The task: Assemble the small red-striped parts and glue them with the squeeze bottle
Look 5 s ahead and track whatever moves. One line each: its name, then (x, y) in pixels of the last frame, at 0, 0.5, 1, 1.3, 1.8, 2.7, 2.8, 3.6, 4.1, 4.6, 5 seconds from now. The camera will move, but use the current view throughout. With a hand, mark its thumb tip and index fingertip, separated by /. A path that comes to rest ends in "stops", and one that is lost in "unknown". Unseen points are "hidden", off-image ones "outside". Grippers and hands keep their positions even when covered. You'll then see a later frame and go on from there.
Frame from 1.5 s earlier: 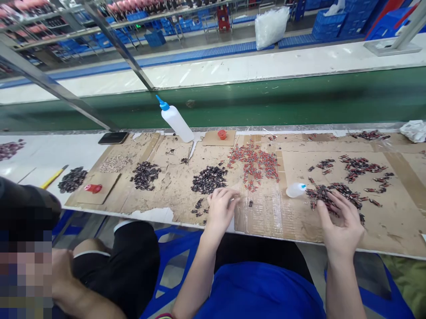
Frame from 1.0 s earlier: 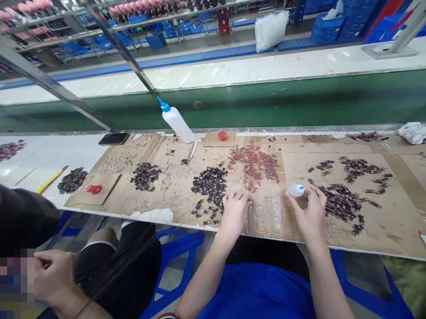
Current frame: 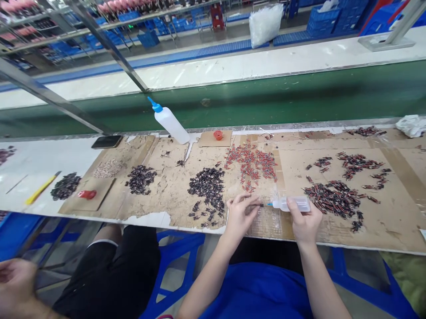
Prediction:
small squeeze bottle with blue tip: (292, 205) (287, 204) (288, 204) (288, 205) (289, 192) stops
small black part: (261, 205) (261, 205) (261, 205) (261, 205) (260, 205) (262, 206) (260, 206) (266, 209) stops
left hand: (256, 208)/(260, 198) (257, 207)/(260, 200) (258, 207)/(260, 203) (257, 207)/(261, 203) (241, 190)/(246, 188) (257, 208)/(261, 207) (257, 208)/(261, 203) (262, 209)/(267, 211) (266, 212)/(270, 211) stops
right hand: (287, 198)/(289, 204) (281, 198)/(282, 203) (282, 198)/(283, 204) (284, 198)/(284, 204) (280, 196)/(299, 195) (271, 212)/(265, 209) (272, 212)/(267, 208) (269, 212)/(268, 209) (270, 212)/(269, 210) (270, 213)/(270, 207) (272, 214)/(276, 198)

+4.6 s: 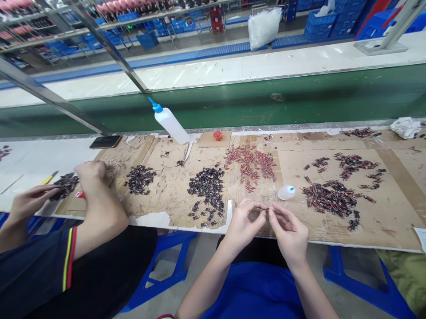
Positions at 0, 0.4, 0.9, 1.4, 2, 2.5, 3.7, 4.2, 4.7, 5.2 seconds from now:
small squeeze bottle with blue tip: (286, 192) (286, 192) (286, 192) (294, 197) (312, 203) (287, 207) (285, 208) (289, 188) stops
small black part: (267, 209) (268, 209) (315, 195) hidden hidden hidden hidden hidden hidden hidden
small red-striped part: (269, 209) (270, 209) (317, 196) hidden hidden hidden hidden hidden hidden hidden
small black part: hidden hidden hidden (227, 200) (262, 209) stops
left hand: (264, 212)/(268, 211) (266, 212)/(270, 211) (220, 207)/(226, 208) (231, 201)/(235, 202) (258, 209)/(263, 209) (256, 211)/(259, 204) (257, 211)/(259, 207) (248, 192)/(253, 193) (260, 200)/(266, 204) (253, 209)/(258, 205)
right hand: (269, 212)/(269, 206) (271, 213)/(275, 198) (306, 201)/(315, 190) (282, 199)/(293, 195) (310, 200)/(304, 199) (282, 204)/(285, 209) (282, 203)/(286, 211) (280, 192)/(299, 189) (274, 209)/(280, 202) (273, 208)/(271, 206)

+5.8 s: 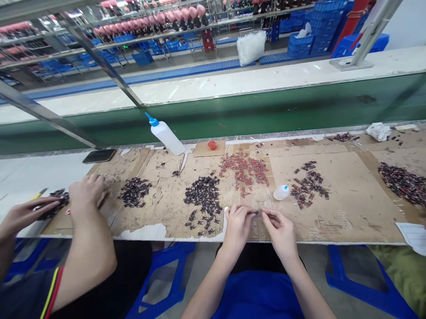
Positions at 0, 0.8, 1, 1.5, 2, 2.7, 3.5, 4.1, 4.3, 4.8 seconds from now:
small squeeze bottle with blue tip: (281, 192) (281, 192) (281, 192) (281, 192) (281, 192) (282, 188) (275, 206) (272, 204) (271, 205) (282, 200)
left hand: (252, 214)/(256, 215) (252, 215)/(258, 215) (254, 215)/(259, 214) (260, 219)/(264, 219) (217, 204)/(222, 203) (217, 206)/(222, 207) (248, 211)/(249, 209) stops
right hand: (262, 213)/(261, 213) (259, 217)/(256, 217) (261, 215)/(257, 216) (263, 219)/(262, 217) (319, 198)/(335, 187) (278, 197)/(285, 190) (273, 202)/(272, 208) (269, 201)/(271, 211) (268, 202)/(269, 212) (279, 198)/(280, 202)

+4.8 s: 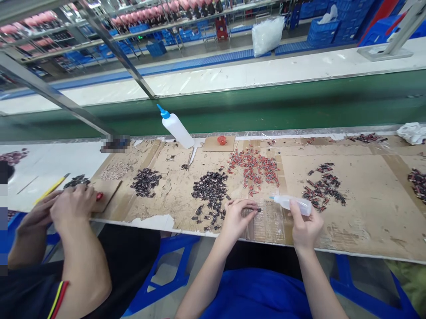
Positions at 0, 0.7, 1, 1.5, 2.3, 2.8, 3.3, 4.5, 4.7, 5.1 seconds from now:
small squeeze bottle with blue tip: (293, 204) (280, 200) stops
small black part: (259, 209) (257, 212) (257, 212) (259, 212) (261, 211) (265, 220) (267, 222) (288, 221) (328, 204) hidden
small red-striped part: hidden hidden hidden (259, 201) (265, 214) (268, 220) (270, 222) (292, 222) (330, 204) hidden
left hand: (257, 212)/(258, 208) (246, 196)/(250, 198) (249, 196)/(253, 200) (257, 201)/(260, 202) (255, 211)/(260, 209) (263, 220)/(269, 220) (264, 224)/(269, 223) (270, 223)/(272, 221) (234, 206)/(240, 207) (229, 207)/(234, 210)
right hand: (290, 201)/(291, 205) (277, 206)/(301, 199) (274, 220)/(291, 220) (261, 205)/(258, 199) (268, 218)/(267, 211) (276, 226)/(265, 225) (283, 232)/(264, 228) (297, 223)/(293, 223) (326, 207)/(328, 201) (276, 207)/(281, 196)

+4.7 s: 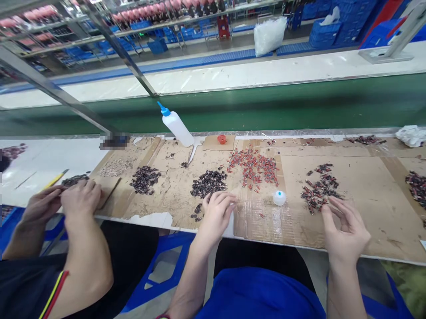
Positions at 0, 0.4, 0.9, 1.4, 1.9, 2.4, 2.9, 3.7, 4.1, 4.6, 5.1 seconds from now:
small squeeze bottle with blue tip: (280, 198) (278, 199) (289, 203) (282, 208) (281, 207) (283, 208) (284, 193) (289, 201) stops
small black part: hidden (231, 206) (258, 207) (259, 207) (258, 207) (258, 207) (258, 207) (258, 208) (259, 207) (263, 213) (263, 213)
left hand: (233, 205)/(239, 205) (228, 206)/(233, 209) (256, 211)/(258, 203) (254, 208)/(257, 203) (254, 208)/(256, 204) (254, 208)/(256, 202) (258, 214)/(262, 215) (257, 211)/(259, 208) (253, 207)/(258, 208) (260, 214)/(264, 214) (258, 217)/(263, 217)
right hand: (325, 207)/(327, 201) (275, 206)/(280, 196) (285, 208)/(288, 200) (279, 204)/(280, 208) (280, 204)/(284, 215) (282, 204)/(284, 213) (277, 201)/(297, 199) (269, 216)/(263, 214) (267, 213)/(264, 210) (266, 216)/(263, 213) (266, 219)/(263, 214)

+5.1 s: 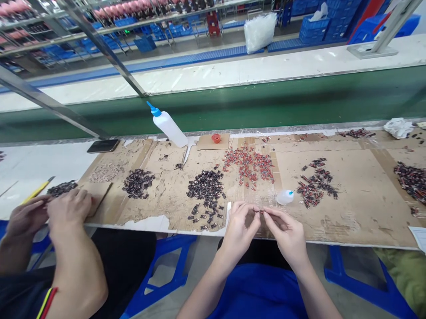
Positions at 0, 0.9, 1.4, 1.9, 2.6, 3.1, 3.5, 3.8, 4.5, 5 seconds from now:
small squeeze bottle with blue tip: (285, 197) (285, 197) (290, 199) (282, 201) (272, 203) (272, 203) (287, 199) (283, 190) (276, 189) (276, 189)
left hand: (256, 214)/(261, 214) (215, 205)/(223, 203) (222, 205)/(227, 205) (248, 206)/(251, 204) (247, 207)/(249, 202) (247, 207)/(249, 201) (247, 206)/(249, 201) (246, 194)/(250, 194) (259, 200)/(263, 202) (247, 204)/(248, 200)
right hand: (263, 216)/(260, 211) (304, 196)/(314, 183) (280, 203)/(291, 198) (281, 198)/(282, 200) (269, 200)/(273, 206) (269, 201)/(273, 206) (286, 197)/(290, 198) (274, 192)/(294, 193) (267, 210)/(272, 203) (268, 206)/(265, 206)

